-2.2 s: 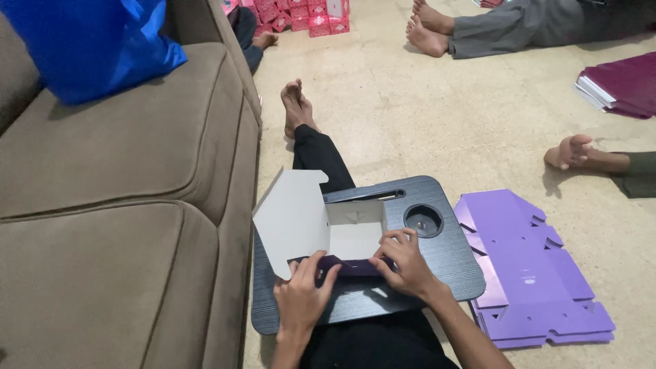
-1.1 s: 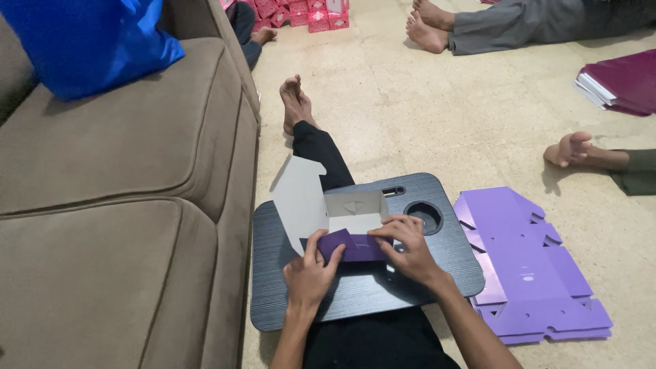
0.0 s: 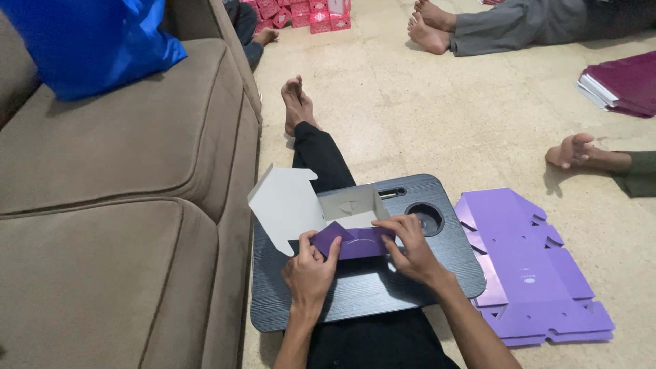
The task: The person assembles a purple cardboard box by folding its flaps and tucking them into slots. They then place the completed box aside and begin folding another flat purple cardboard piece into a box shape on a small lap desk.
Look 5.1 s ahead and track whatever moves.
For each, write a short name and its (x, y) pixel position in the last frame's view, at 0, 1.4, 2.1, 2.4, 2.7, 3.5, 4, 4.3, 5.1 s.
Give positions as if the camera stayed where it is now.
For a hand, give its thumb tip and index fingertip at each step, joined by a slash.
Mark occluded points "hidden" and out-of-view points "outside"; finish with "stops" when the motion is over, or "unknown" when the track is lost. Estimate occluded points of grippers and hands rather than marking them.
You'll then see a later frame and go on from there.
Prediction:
purple cardboard box: (351, 223) (351, 226) (350, 228) (350, 227) (352, 228) (337, 233) (340, 246) (350, 249) (354, 243)
left hand: (338, 242)/(319, 238) (338, 239)/(321, 234) (341, 240)/(324, 227) (345, 249)/(333, 229) (342, 250)/(332, 235) (316, 249)/(303, 230) (311, 255)/(310, 238) (319, 245)/(313, 227) (317, 238)/(294, 214)
right hand: (384, 240)/(375, 223) (390, 225)/(378, 222) (386, 228)/(374, 226) (381, 231)/(369, 227) (372, 239)/(363, 229) (342, 287)/(329, 281) (349, 283)/(340, 275) (399, 231)/(398, 216) (388, 236)/(390, 209)

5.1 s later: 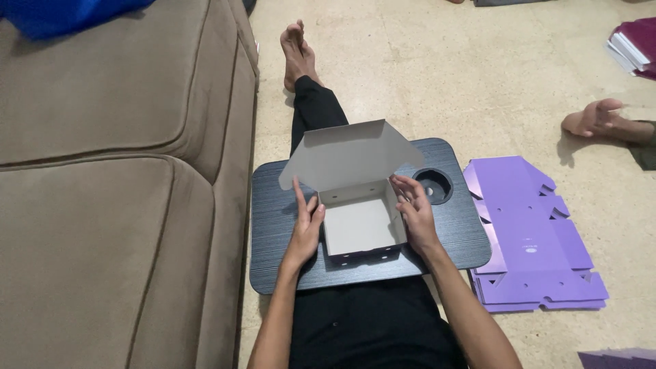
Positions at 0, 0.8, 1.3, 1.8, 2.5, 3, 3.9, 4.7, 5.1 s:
left hand: (320, 205)/(296, 178) (329, 206)/(272, 179) (319, 202)/(277, 177) (315, 209)/(310, 191) (331, 229)/(319, 202) (323, 241)/(322, 212) (335, 245)/(336, 230) (326, 235)/(316, 208) (339, 249)/(318, 209)
right hand: (394, 204)/(398, 175) (395, 194)/(397, 174) (406, 181)/(414, 163) (420, 184)/(409, 167) (403, 216)/(403, 187) (405, 224)/(395, 203) (397, 235)/(393, 220) (401, 227)/(402, 197) (401, 226)/(394, 203)

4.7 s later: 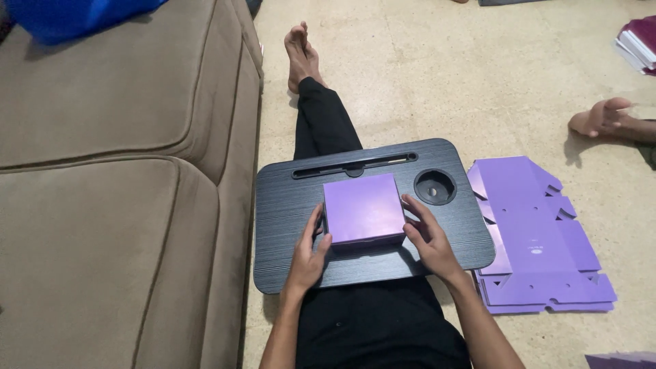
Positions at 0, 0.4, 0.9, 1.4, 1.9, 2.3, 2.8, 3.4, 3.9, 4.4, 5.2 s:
purple cardboard box: (364, 211) (362, 212) (363, 212) (425, 220) outside hidden hidden hidden hidden hidden hidden
black lap desk: (373, 217) (373, 217) (373, 217) (373, 217) (373, 217) (373, 217) (373, 217) (373, 217) (373, 217) (373, 217) (352, 164)
left hand: (329, 234)/(320, 207) (343, 248)/(322, 208) (354, 249)/(320, 205) (395, 261)/(383, 213) outside unknown
right hand: (405, 226)/(406, 196) (405, 225)/(397, 202) (406, 227)/(399, 204) (516, 267)/(501, 245) (469, 323)/(489, 308) (464, 320)/(488, 306) (467, 321)/(488, 308) (462, 322)/(480, 314) (466, 322)/(483, 316) (472, 318)/(491, 306) (445, 157)/(457, 164)

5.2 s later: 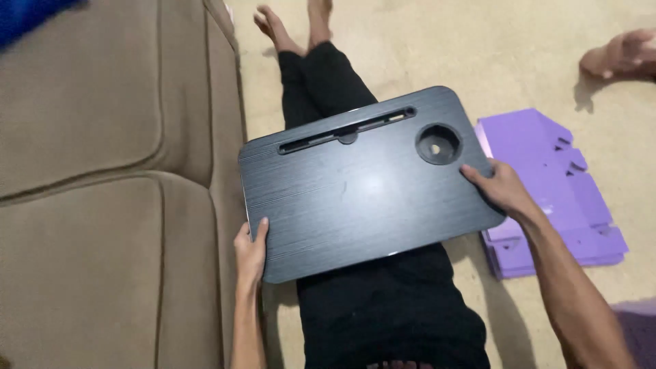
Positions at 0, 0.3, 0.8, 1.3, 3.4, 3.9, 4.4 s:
black lap desk: (369, 184) (366, 93) (397, 82) (398, 93) (366, 164) stops
left hand: (266, 218)/(267, 221) (206, 130)/(219, 134) (242, 77)/(230, 116) (276, 117)/(270, 141) (378, 231)/(398, 189) (380, 228)/(396, 190) (381, 225)/(396, 187)
right hand: (460, 168)/(471, 171) (522, 72)/(513, 75) (510, 49)/(515, 52) (505, 69)/(508, 76) unknown

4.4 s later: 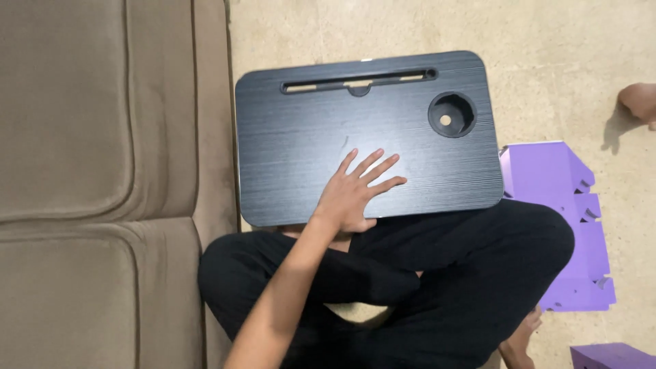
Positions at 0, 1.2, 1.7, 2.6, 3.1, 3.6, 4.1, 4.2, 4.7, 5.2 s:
flat purple and white cardboard box blank: (562, 210) (555, 210) (480, 214) (350, 220) (379, 225) stops
left hand: (374, 224)/(403, 180) (375, 215)/(405, 172) (376, 216)/(403, 174) (266, 125)/(263, 115) (351, 161)/(353, 128) (357, 152)/(362, 125) (373, 166)/(370, 131) (369, 161)/(370, 131) stops
right hand: (498, 349)/(518, 329) (637, 299)/(642, 289) unknown

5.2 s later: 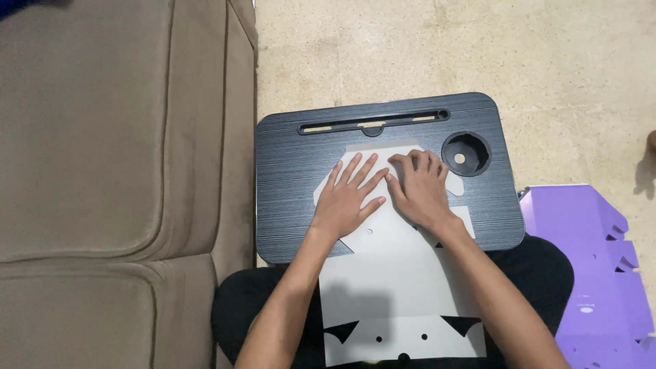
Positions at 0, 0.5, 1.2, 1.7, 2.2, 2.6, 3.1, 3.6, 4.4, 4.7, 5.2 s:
left hand: (387, 197)/(387, 169) (385, 197)/(386, 169) (386, 198)/(385, 170) (386, 198)/(384, 170) (385, 197)/(383, 161) (385, 197)/(378, 157) (385, 198)/(375, 155) (386, 198)/(380, 161) (390, 172)/(386, 150) (369, 173)/(364, 153) (356, 175)/(353, 157)
right hand: (389, 175)/(392, 162) (386, 175)/(391, 162) (384, 174)/(389, 140) (384, 174)/(388, 142) (383, 175)/(387, 152) (381, 174)/(384, 155) (399, 168)/(399, 151) (404, 168)/(405, 149) (406, 166)/(407, 149) (405, 167)/(406, 149) (404, 169)/(402, 152)

